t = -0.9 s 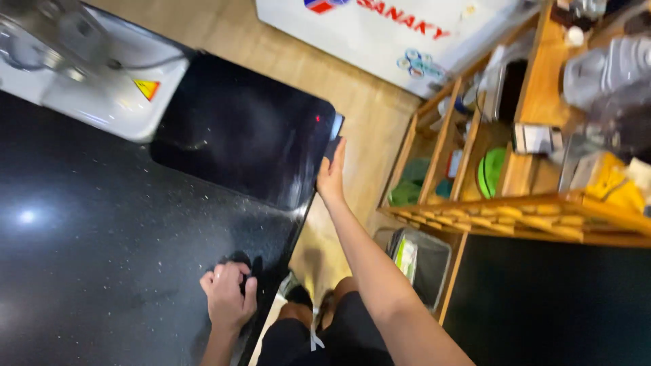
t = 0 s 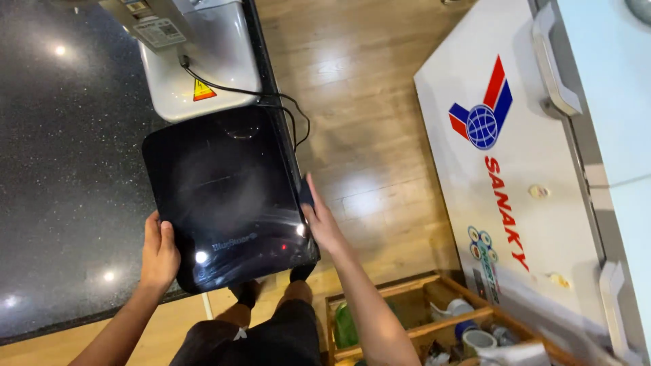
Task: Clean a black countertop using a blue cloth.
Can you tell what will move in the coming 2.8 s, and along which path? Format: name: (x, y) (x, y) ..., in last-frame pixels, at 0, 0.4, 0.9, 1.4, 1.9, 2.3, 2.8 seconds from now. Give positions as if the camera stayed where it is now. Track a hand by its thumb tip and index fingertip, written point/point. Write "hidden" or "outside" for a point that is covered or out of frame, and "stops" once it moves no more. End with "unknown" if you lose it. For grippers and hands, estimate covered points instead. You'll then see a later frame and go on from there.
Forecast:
dark blue cloth: (305, 194) (272, 113) (278, 192) (266, 147) (162, 283) (140, 291) (92, 322)
left hand: (164, 223)/(162, 212) (160, 224)/(156, 211) (138, 212)/(132, 201) (128, 214)/(100, 217) (141, 298)/(141, 287) (122, 317)/(126, 312) (66, 357)/(69, 355)
right hand: (304, 205)/(310, 174) (268, 119)/(285, 97) (281, 204)/(280, 176) (264, 133)/(258, 122) (148, 262)/(140, 274) (118, 270)/(119, 290) (69, 302)/(76, 324)

